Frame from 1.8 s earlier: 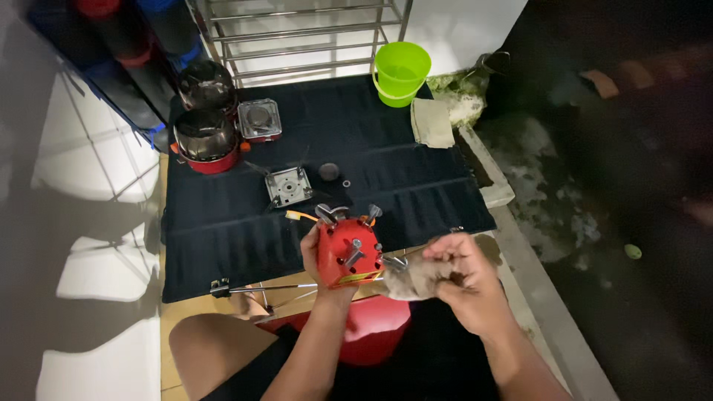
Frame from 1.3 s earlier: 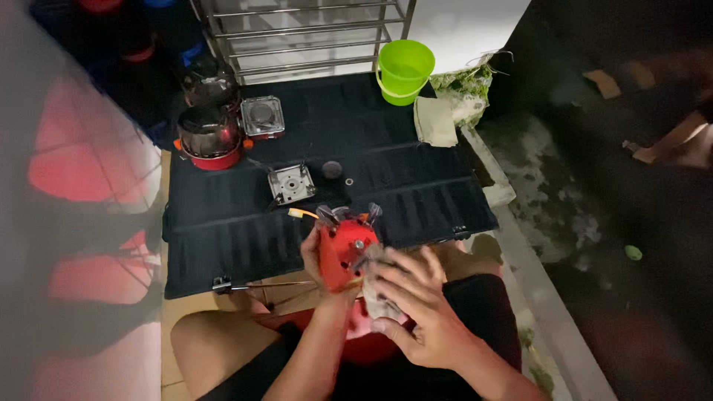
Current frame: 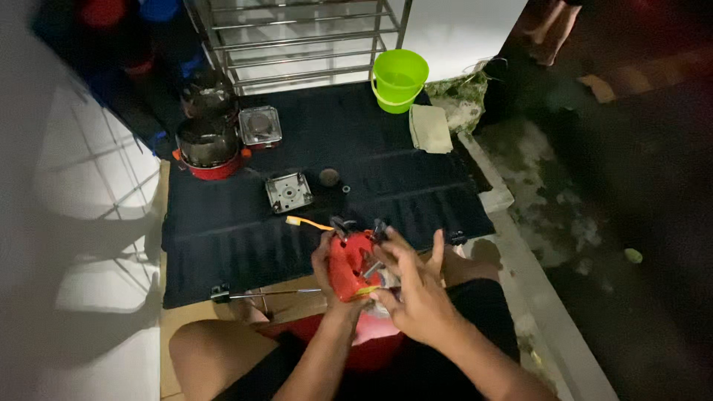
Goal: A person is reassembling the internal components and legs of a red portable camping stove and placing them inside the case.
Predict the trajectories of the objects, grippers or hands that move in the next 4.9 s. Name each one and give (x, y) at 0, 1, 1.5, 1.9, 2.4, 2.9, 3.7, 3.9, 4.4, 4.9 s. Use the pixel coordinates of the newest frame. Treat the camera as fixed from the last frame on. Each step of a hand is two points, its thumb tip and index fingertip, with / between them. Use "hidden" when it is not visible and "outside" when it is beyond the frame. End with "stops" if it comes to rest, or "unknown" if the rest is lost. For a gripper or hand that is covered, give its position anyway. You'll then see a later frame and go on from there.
red camping stove body: (353, 265) (362, 277) (366, 277) (373, 280) (366, 256) (365, 264) (369, 261) (358, 257) (351, 244) (353, 249)
stained white rag: (385, 284) (379, 318) (380, 319) (386, 318) (407, 292) (384, 309) (382, 307) (371, 297) (362, 269) (385, 293)
left hand: (327, 244)/(337, 238) (356, 241)/(372, 238) (362, 244)/(371, 233) (370, 239)/(373, 235) (346, 224)/(353, 221) (351, 233)/(354, 223) (353, 234)/(352, 226) (340, 234)/(341, 228) (328, 230)/(346, 238) (317, 230)/(335, 229)
right hand: (376, 296)/(382, 250) (378, 285)/(370, 279) (377, 280)/(380, 277) (388, 269)/(393, 268) (409, 279)/(407, 278) (371, 253)/(367, 238) (377, 254)/(377, 251) (366, 262)/(359, 251) (365, 271)/(361, 259) (394, 281)/(394, 271)

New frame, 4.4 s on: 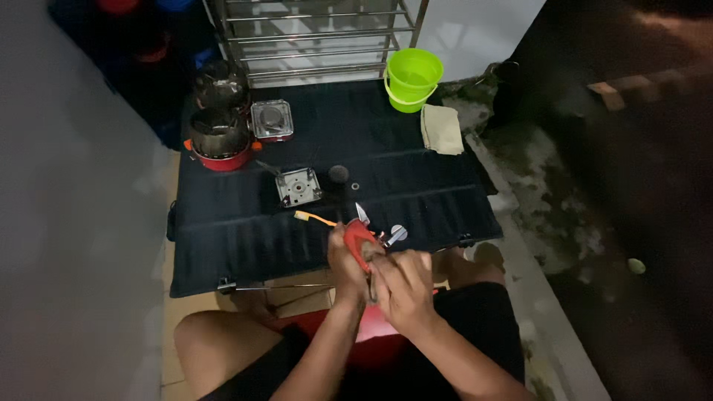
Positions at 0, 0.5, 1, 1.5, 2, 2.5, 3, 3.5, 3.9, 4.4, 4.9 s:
red camping stove body: (361, 242) (362, 246) (380, 239) (380, 245) (378, 243) stops
stained white rag: (373, 267) (395, 292) (396, 285) (407, 290) (407, 288) (409, 292) (414, 278) (407, 285) stops
left hand: (338, 226)/(356, 235) (326, 227)/(344, 226) (327, 221)/(395, 219) (368, 249)/(390, 229) (360, 241)/(384, 228) (357, 236)/(372, 229) (361, 240)/(374, 225) (354, 240)/(373, 227) (359, 240)/(380, 225) (353, 238)/(360, 225) (359, 234)/(376, 227)
right hand: (376, 269)/(373, 257) (404, 281)/(404, 271) (408, 279)/(413, 268) (426, 263)/(425, 254) (414, 266)/(410, 258) (406, 263)/(400, 262) (422, 249)/(417, 242) (409, 265)/(406, 253) (421, 256)/(417, 246) (420, 258)/(417, 249) (417, 257)/(415, 257)

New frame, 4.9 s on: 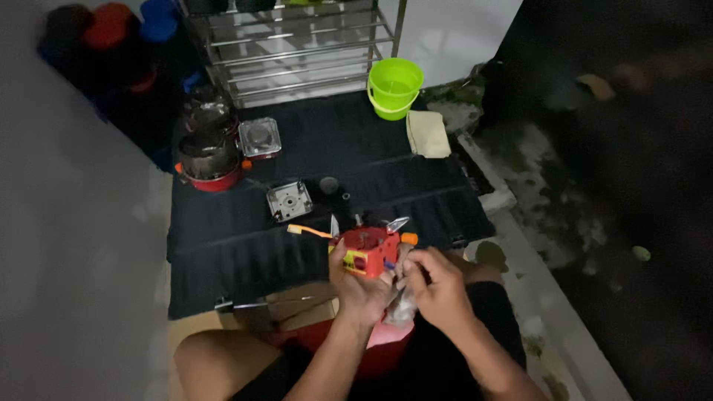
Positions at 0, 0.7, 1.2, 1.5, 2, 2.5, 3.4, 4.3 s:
red camping stove body: (365, 251) (363, 246) (368, 248) (371, 244) (382, 261) (382, 270) (379, 264) (384, 268)
stained white rag: (402, 292) (383, 293) (391, 310) (415, 280) (401, 302) (427, 291) (401, 309) (404, 308)
left hand: (349, 241)/(366, 233) (352, 239)/(381, 239) (362, 244)/(373, 236) (349, 248)/(362, 228) (370, 236)/(392, 239) (365, 241)/(389, 245) (377, 248)/(373, 239) (386, 255)/(378, 238)
right hand: (407, 261)/(406, 260) (372, 288)/(371, 278) (388, 279)/(382, 271) (456, 248)/(459, 243) (417, 270)/(417, 263) (445, 268)/(441, 261) (412, 272)/(424, 272) (415, 250)/(425, 245)

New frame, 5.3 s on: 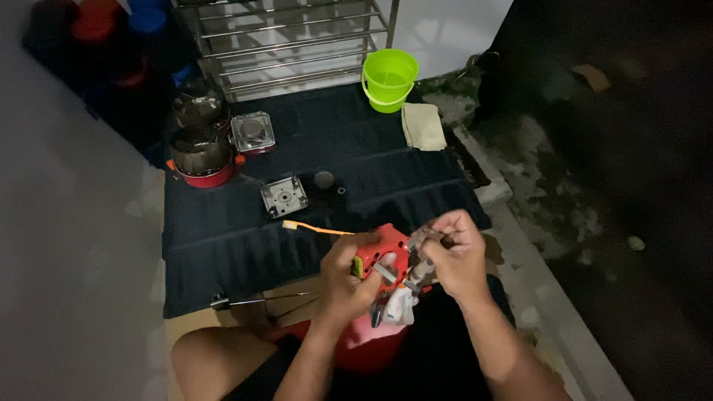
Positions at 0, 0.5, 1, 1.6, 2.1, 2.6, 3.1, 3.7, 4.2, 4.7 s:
red camping stove body: (382, 256) (380, 252) (375, 249) (380, 256) (371, 240) (384, 255) (386, 239) (379, 246) stops
stained white rag: (405, 290) (419, 275) (415, 271) (404, 288) (413, 264) (410, 287) (415, 267) (407, 272) (439, 249) (410, 254)
left hand: (393, 255)/(377, 236) (391, 254)/(374, 234) (385, 250)/(368, 232) (393, 266)/(368, 229) (383, 256)/(359, 215) (385, 280)/(370, 221) (325, 232)/(352, 210) (357, 232)/(379, 226) (358, 255)/(370, 226) (394, 258)/(392, 244)
right hand: (422, 241)/(437, 235) (452, 224)/(455, 219) (444, 211)/(458, 210) (405, 253)/(388, 252) (446, 228)/(439, 215) (404, 248)/(392, 239) (376, 275)/(422, 225) (370, 285)/(419, 230) (448, 241)/(468, 227) (400, 251)/(401, 247)

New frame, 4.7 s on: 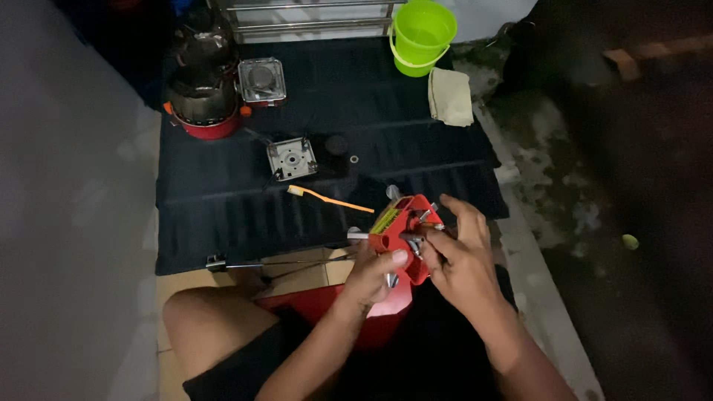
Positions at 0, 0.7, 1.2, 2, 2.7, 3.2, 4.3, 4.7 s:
red camping stove body: (403, 234) (383, 224) (333, 198) (332, 205) (363, 211) (365, 217) (373, 222) (380, 225)
stained white rag: (432, 243) (418, 255) (387, 212) (399, 183) stops
orange toothbrush: (331, 200) (331, 200) (331, 200) (313, 180) (388, 220) (391, 222) (410, 231) (409, 223)
left hand: (416, 247)/(415, 230) (370, 225)/(385, 216) (335, 208)/(322, 188) (325, 227)/(314, 187) (354, 238)/(352, 203) (382, 237)/(359, 179) (371, 250)/(366, 184) (384, 260)/(359, 185)
right hand: (422, 238)/(424, 234) (401, 217)/(401, 208) (408, 168)/(412, 174) (365, 210)/(366, 200) (424, 271)/(410, 236) (432, 262)/(410, 246) (463, 272)/(441, 242) (454, 283)/(434, 240)

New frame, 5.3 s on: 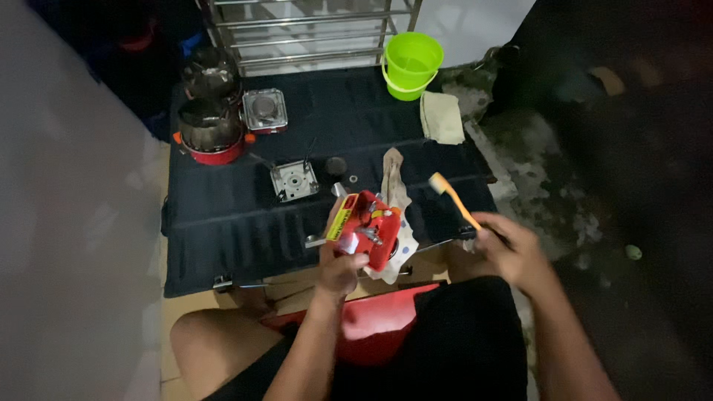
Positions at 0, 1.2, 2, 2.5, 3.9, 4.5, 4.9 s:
red camping stove body: (365, 231) (345, 219) (355, 228) stops
stained white rag: (397, 206) (388, 227) (374, 242) (372, 270) (366, 256) stops
orange toothbrush: (458, 203) (430, 200) stops
left hand: (371, 258)/(344, 196) (352, 244)/(332, 194) (372, 264)/(345, 203) (372, 264)/(345, 205) (368, 262)/(340, 207) stops
right hand: (482, 234)/(472, 219) (393, 220)/(391, 214) (374, 262)/(360, 223) (370, 250)/(367, 223) (374, 262)/(361, 224) (373, 257)/(359, 223) (372, 255)/(364, 226)

